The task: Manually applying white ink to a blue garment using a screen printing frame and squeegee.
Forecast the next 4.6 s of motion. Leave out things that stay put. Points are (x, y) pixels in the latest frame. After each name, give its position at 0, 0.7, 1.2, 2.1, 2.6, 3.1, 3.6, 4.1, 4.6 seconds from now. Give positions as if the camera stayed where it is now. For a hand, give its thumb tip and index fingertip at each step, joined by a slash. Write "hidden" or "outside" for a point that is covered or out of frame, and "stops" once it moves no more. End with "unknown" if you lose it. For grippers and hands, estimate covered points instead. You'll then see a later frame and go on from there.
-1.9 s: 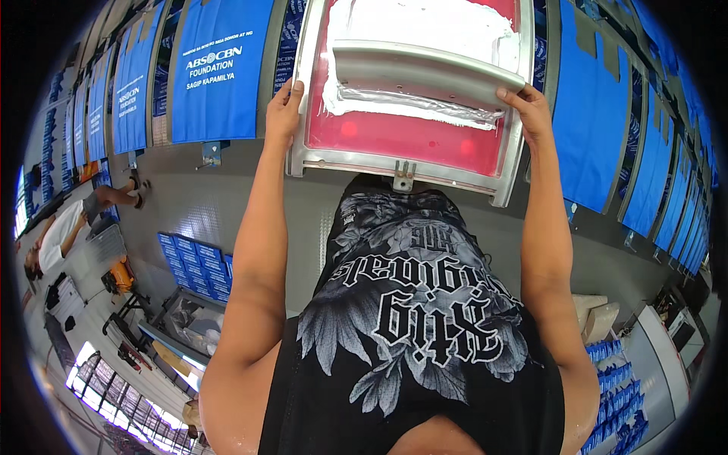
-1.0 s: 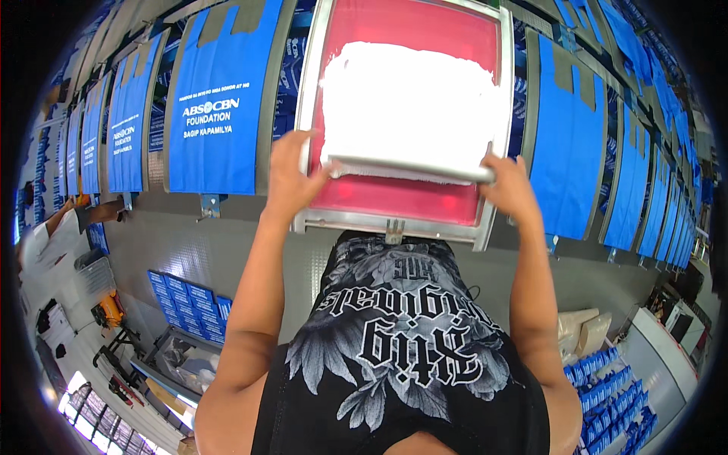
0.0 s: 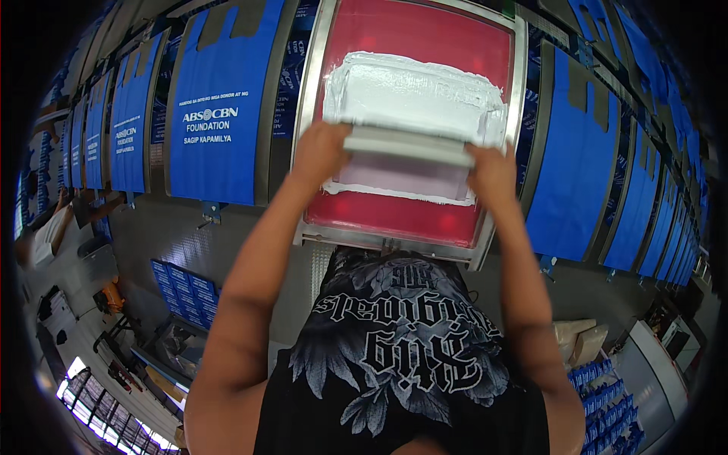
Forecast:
metal screen printing frame with red mesh: (411, 121) (411, 121) (411, 121) (414, 117) (404, 112) (400, 119) (548, 171) (541, 170) (542, 162)
metal-handled squeegee: (407, 146) (423, 84) (423, 94) (410, 77) (394, 184) (403, 148) (561, 210) (566, 187) (559, 205)
left hand: (345, 152)/(348, 136) (367, 85)/(360, 72) (369, 91)/(365, 76) (401, 260)/(398, 273) (389, 245)/(382, 260) (270, 162)/(266, 155) (481, 200)/(470, 186) (491, 185)/(475, 175) (504, 199)/(489, 178)
right hand: (476, 175)/(469, 150) (491, 113)/(480, 97) (491, 117)/(482, 98) (477, 97)/(460, 75) (468, 206)/(468, 184) (467, 163)/(468, 155) (600, 234)/(600, 222) (603, 208)/(602, 197) (597, 222)/(598, 208)

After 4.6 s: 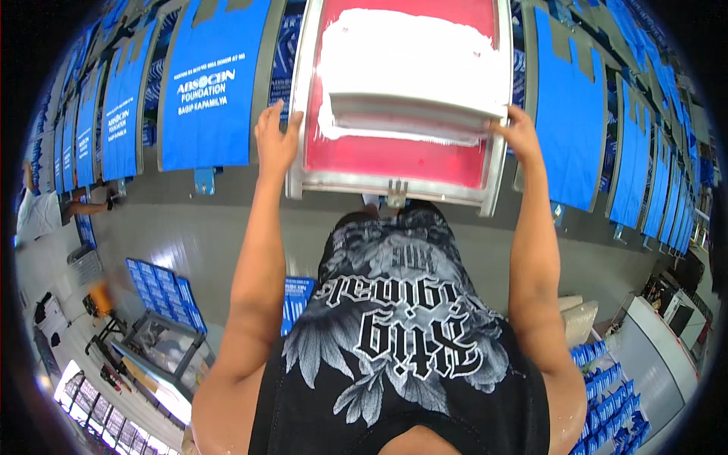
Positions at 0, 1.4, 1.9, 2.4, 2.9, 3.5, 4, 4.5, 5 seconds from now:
metal-handled squeegee: (416, 114) (407, 147) (407, 142) (407, 134) (414, 25) (403, 5) (391, 141) (392, 122) (411, 122)
left hand: (304, 116)/(284, 101) (332, 150)/(344, 136) (333, 145)/(342, 132) (334, 135)/(342, 122) (361, 30)/(351, 14) (408, 214)/(395, 230) (404, 202)/(395, 220) (394, 199)/(389, 215) (355, 115)/(358, 109)
right hand: (488, 125)/(488, 109) (479, 163)/(465, 141) (483, 161)/(469, 140) (485, 157)/(471, 134) (485, 40)/(469, 28) (464, 19)/(446, 3) (455, 161)/(443, 137) (465, 138)/(462, 121) (481, 143)/(475, 127)

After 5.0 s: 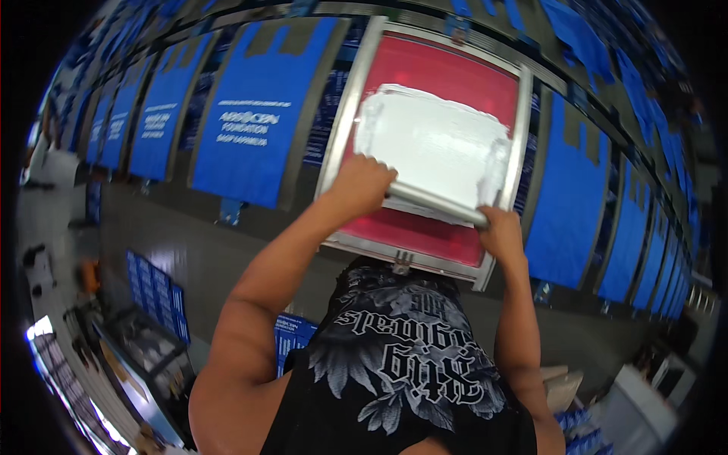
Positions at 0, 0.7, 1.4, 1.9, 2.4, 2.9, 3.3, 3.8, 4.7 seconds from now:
metal screen printing frame with red mesh: (430, 146) (430, 146) (430, 146) (430, 146) (431, 154) (428, 153) (415, 152) (549, 205) (554, 220)
metal-handled squeegee: (427, 200) (419, 218) (441, 135) (448, 93) (441, 106) (412, 213) (413, 175) (551, 235) (561, 222)
left hand: (380, 187)/(383, 182) (361, 216)/(372, 202) (394, 129)/(393, 114) (394, 234)/(372, 237) (413, 275)/(406, 292) (402, 266)/(389, 283) (294, 170)/(285, 167) (470, 219)/(457, 209) (501, 216)/(483, 207)
right hand: (485, 226)/(482, 211) (478, 239)/(470, 219) (496, 160)/(490, 145) (509, 123)/(500, 107) (495, 129)/(483, 108) (472, 234)/(472, 209) (467, 191)/(468, 180) (587, 258)/(588, 246) (593, 244)/(591, 234)

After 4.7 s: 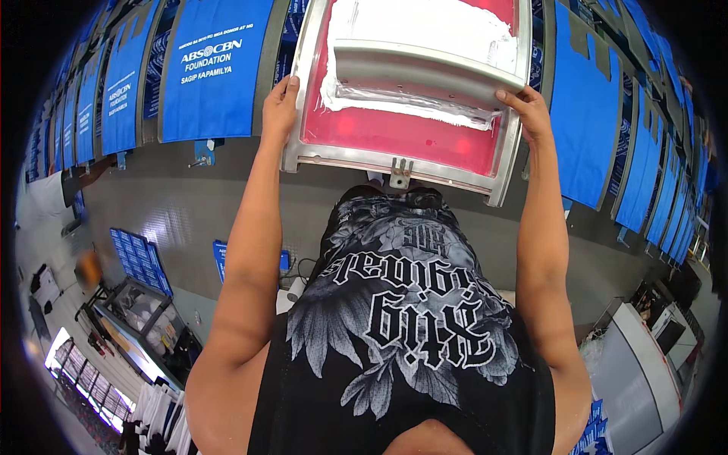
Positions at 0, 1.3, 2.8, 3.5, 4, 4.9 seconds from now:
metal screen printing frame with red mesh: (416, 68) (422, 48) (422, 48) (411, 51) (415, 49) (433, 57)
metal-handled squeegee: (428, 68) (416, 134) (421, 77) outside (409, 46) (425, 75)
left hand: (296, 78)/(294, 77) (343, 138)/(354, 117) (351, 83)/(356, 65) (396, 188)/(384, 206) (413, 191)/(407, 210) (283, 87)/(281, 88)
right hand: (497, 95)/(498, 84) (486, 160)/(476, 137) (492, 104)/(481, 86) (492, 20)/(483, 5) (489, 72)/(468, 48) (493, 92)/(492, 86)

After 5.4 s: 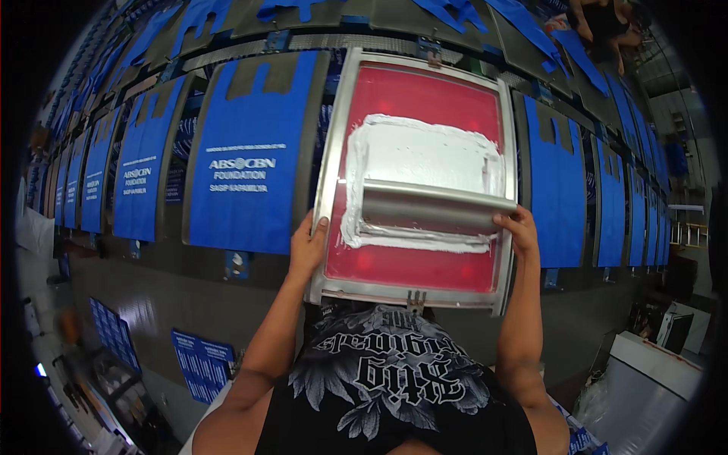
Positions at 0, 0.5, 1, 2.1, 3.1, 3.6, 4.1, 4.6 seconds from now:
metal-handled squeegee: (437, 208) (432, 196) (426, 198) (419, 201) (425, 160) (424, 191) (424, 111) (418, 116)
left hand: (324, 219)/(320, 211) (327, 216)/(319, 211) (320, 210)/(316, 204) (360, 213)/(366, 192) (377, 163)/(376, 152) (372, 196)/(374, 181) (394, 219)/(374, 217) (427, 301)/(421, 318)
right hand: (496, 218)/(496, 205) (490, 205)/(489, 193) (486, 206)/(485, 194) (477, 215)/(469, 198) (482, 175)/(471, 160) (480, 208)/(471, 190) (488, 128)/(477, 117) (472, 127)/(455, 111)

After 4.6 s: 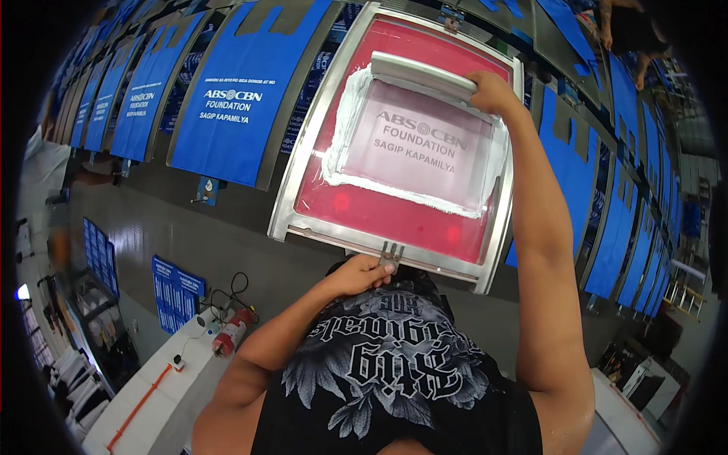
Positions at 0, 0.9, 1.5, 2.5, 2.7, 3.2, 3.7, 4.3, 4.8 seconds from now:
metal screen printing frame with red mesh: (409, 141) (409, 139) (537, 199) (529, 199) (529, 193) stops
metal-handled squeegee: (424, 76) (406, 161) (545, 226) (546, 210) (543, 227) (567, 188) (543, 248) (544, 223) (543, 244)
left hand: (394, 266)/(386, 283) (283, 161)/(274, 158) (467, 212)/(457, 202) (483, 207)/(468, 196) (497, 219)/(485, 199) (540, 180)/(549, 166) (506, 246)/(518, 236) (511, 215)/(515, 204) (509, 239)/(518, 229)
right hand: (479, 97)/(465, 79) (464, 182)/(466, 173) (581, 248)/(581, 237) (581, 233)/(580, 222) (577, 245)/(578, 234) (589, 211)/(587, 195) (570, 264)/(568, 252) (571, 241)/(567, 228) (568, 264)/(566, 248)

